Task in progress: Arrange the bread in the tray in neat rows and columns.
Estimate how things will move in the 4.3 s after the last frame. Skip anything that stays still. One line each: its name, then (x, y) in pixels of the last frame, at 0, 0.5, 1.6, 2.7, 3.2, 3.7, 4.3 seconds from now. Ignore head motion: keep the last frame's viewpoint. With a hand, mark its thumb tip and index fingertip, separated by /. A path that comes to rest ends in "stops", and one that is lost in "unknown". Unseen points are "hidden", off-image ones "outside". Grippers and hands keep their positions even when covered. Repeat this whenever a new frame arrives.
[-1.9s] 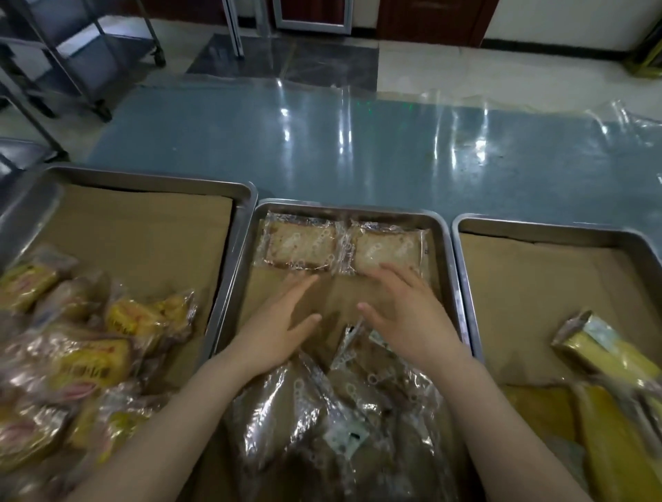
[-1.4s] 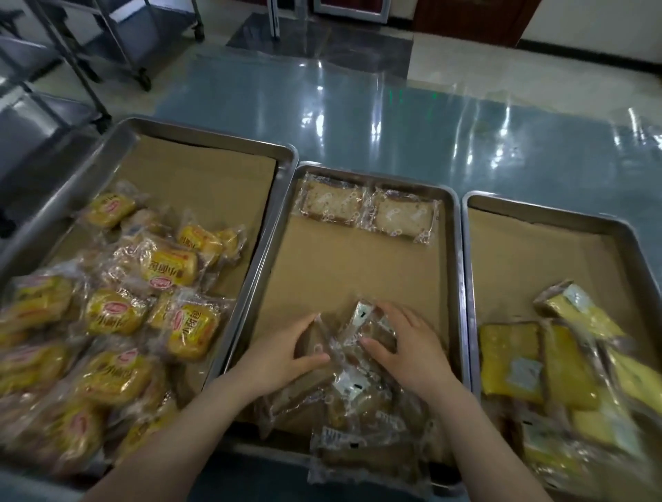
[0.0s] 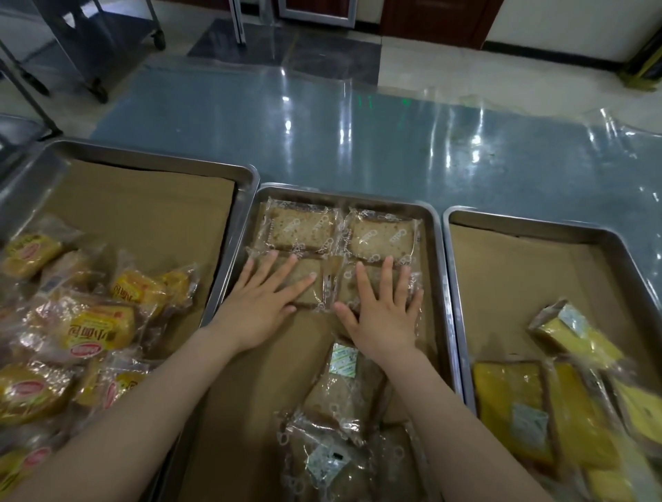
brown cake slice in clear wrapper: (343, 388) (343, 388) (286, 356) (279, 361) (279, 361) (280, 353) (280, 353)
brown cake slice in clear wrapper: (329, 464) (329, 464) (329, 464) (321, 476) (395, 394) (386, 370) (380, 354)
brown cake slice in clear wrapper: (398, 464) (398, 464) (398, 464) (398, 464) (398, 464) (398, 464) (363, 475)
left hand: (296, 300)/(312, 267) (295, 335)/(301, 293) (227, 369)/(244, 372) (261, 476)/(263, 415) (260, 473)/(263, 417) (313, 412)/(307, 359) (301, 495)/(292, 472)
right hand: (338, 300)/(361, 260) (355, 308)/(355, 278) (338, 348)/(337, 346) (332, 455)/(353, 440) (363, 404)/(364, 401) (356, 391)/(351, 348) (377, 451)/(377, 414)

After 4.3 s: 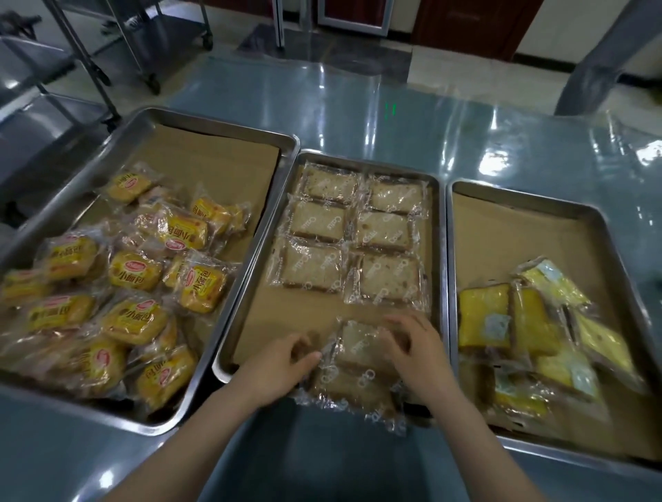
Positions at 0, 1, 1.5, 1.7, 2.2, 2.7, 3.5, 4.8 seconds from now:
brown cake slice in clear wrapper: (311, 266) (311, 266) (311, 266) (311, 266) (309, 264) (309, 277) (310, 284) (310, 284)
brown cake slice in clear wrapper: (388, 277) (388, 277) (388, 277) (388, 277) (386, 277) (389, 290) (381, 292) (381, 292)
brown cake slice in clear wrapper: (350, 389) (296, 328) (295, 343) stops
brown cake slice in clear wrapper: (367, 347) (387, 348) (382, 362) (383, 362) (377, 366) stops
left hand: (322, 353)/(315, 344) (297, 368)/(299, 327) (295, 403)/(302, 355) (294, 378)/(303, 338) (331, 314)/(335, 266) (332, 324)/(336, 281) (341, 252)/(342, 224) (336, 240)/(339, 198)
right hand: (379, 331)/(381, 312) (352, 370)/(365, 334) (356, 389)/(361, 356) (352, 377)/(357, 340) (371, 303)/(386, 271) (364, 318)/(377, 287) (363, 253)/(374, 229) (382, 259)/(396, 234)

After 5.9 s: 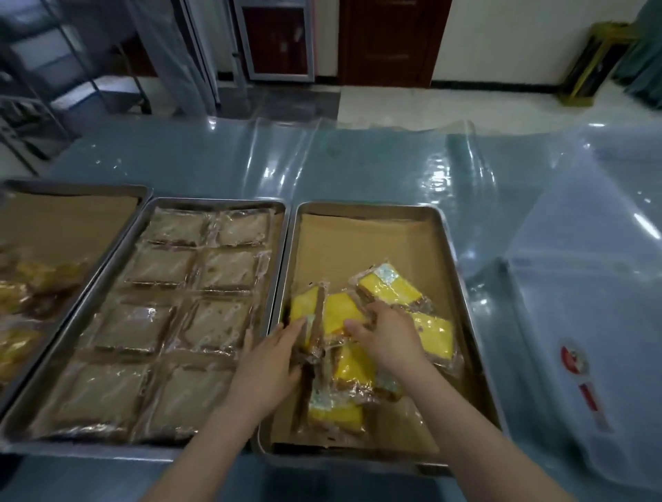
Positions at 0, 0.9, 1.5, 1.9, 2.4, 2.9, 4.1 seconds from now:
yellow cake slice in clear wrapper: (306, 314) (339, 230) stops
yellow cake slice in clear wrapper: (343, 314) (406, 218) (395, 228) (395, 232) (391, 241) (386, 231) (394, 233)
left hand: (299, 361)/(304, 310) (317, 223)/(311, 206) (355, 253)/(352, 222) (351, 251)/(350, 224) (341, 254)/(341, 230) (343, 252)/(342, 231) (341, 248)/(342, 236)
right hand: (347, 318)/(367, 307) (422, 214)/(420, 206) (380, 250)/(385, 222) (403, 251)/(397, 229) (395, 211)/(390, 206) (406, 223)/(396, 224) (377, 248)/(378, 222)

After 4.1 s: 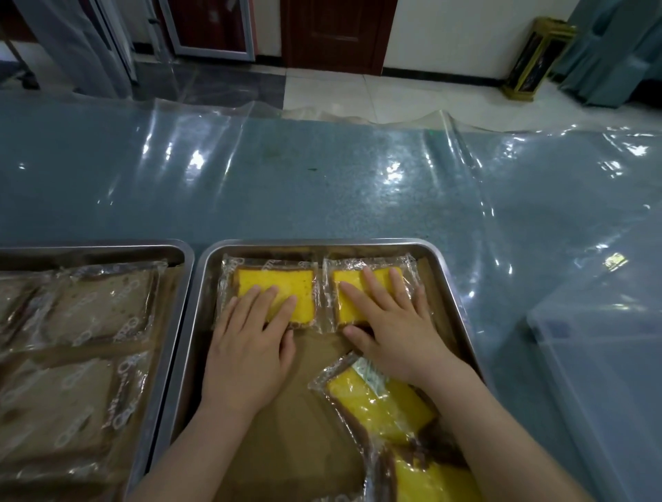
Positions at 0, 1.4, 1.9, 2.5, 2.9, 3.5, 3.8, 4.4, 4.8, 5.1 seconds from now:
yellow cake slice in clear wrapper: (379, 402) (282, 416) (272, 390) (262, 394) stops
yellow cake slice in clear wrapper: (432, 482) outside (407, 449) (391, 385) stops
left hand: (285, 330)/(287, 301) (272, 494)/(280, 424) (325, 469)/(300, 395) outside/(284, 487) outside outside outside outside outside outside
right hand: (346, 324)/(344, 276) (394, 482)/(378, 452) (436, 484)/(398, 431) outside/(386, 498) outside outside outside outside outside outside

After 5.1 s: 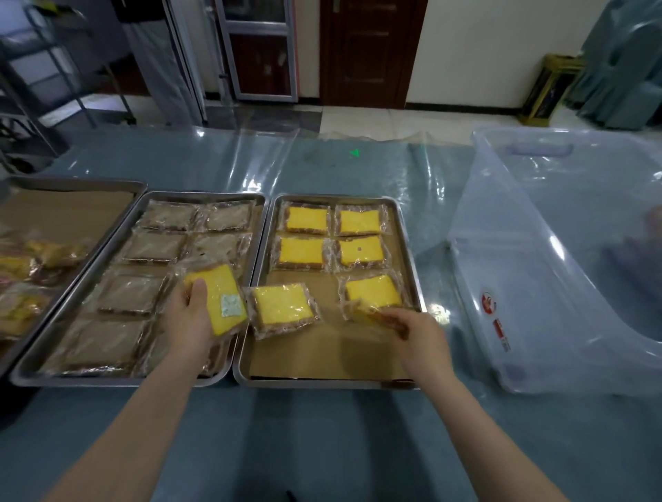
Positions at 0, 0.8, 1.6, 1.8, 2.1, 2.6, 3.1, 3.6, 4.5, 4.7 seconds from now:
yellow cake slice in clear wrapper: (282, 304) (282, 304) (309, 283) (308, 282) (306, 285) (302, 287) (300, 291) stops
yellow cake slice in clear wrapper: (219, 299) (291, 355) (300, 348) stops
yellow cake slice in clear wrapper: (374, 315) (379, 345) (371, 344) stops
left hand: (198, 278)/(208, 284) (322, 377)/(322, 339) (331, 323)/(326, 288) (328, 324)/(324, 293) (324, 333)/(314, 296) (328, 344)/(316, 301) (320, 323)/(314, 291) (325, 276)/(317, 249) (258, 291)/(256, 257) (183, 301)/(183, 261)
right hand: (393, 331)/(378, 310) (380, 362)/(372, 358) (352, 314)/(356, 288) (347, 315)/(355, 289) (354, 320)/(365, 289) (349, 338)/(365, 299) (344, 321)/(356, 289) (354, 266)/(359, 245) (284, 284)/(298, 258) (210, 292)/(228, 260)

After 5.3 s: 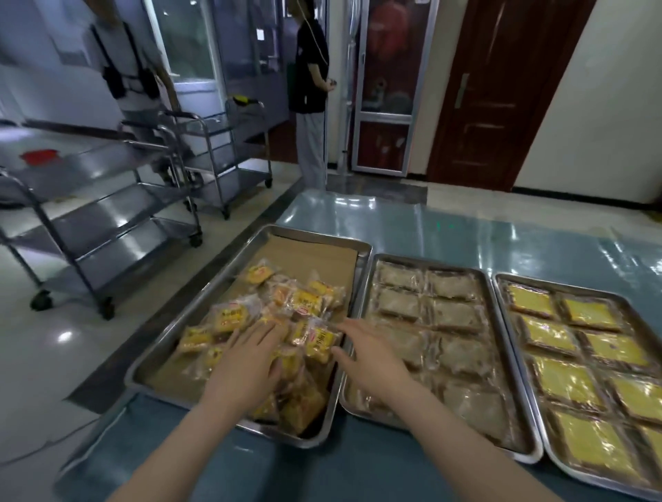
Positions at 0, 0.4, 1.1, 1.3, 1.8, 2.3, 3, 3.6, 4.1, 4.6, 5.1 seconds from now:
small bun in yellow printed wrapper: (259, 273) (259, 273) (256, 270) (262, 274) (278, 258) (287, 255) (278, 243) stops
small bun in yellow printed wrapper: hidden (278, 283) (278, 283) (275, 282) (287, 281) (316, 259) (302, 245) (299, 239) stops
small bun in yellow printed wrapper: (322, 291) (322, 291) (322, 291) (322, 291) (322, 291) (322, 291) (322, 291) (322, 291) (318, 287) (342, 262) (342, 266)
left hand: (282, 351)/(287, 316) (238, 321)/(245, 294) (239, 276)/(250, 262) (252, 279)/(264, 265) (274, 266)/(284, 249) (285, 258)/(290, 248) (285, 258)/(288, 241) (288, 258)/(293, 248) (293, 262)/(297, 245) (295, 267)/(301, 252) (294, 260)/(298, 245)
right hand: (330, 346)/(331, 320) (297, 316)/(301, 303) (288, 274)/(286, 281) (274, 275)/(272, 277) (278, 286)/(289, 269) (319, 247)/(336, 245) (286, 261)/(301, 238) (294, 257)/(305, 237) (314, 286)/(323, 278) (336, 267)/(353, 257) (337, 274)/(345, 257)

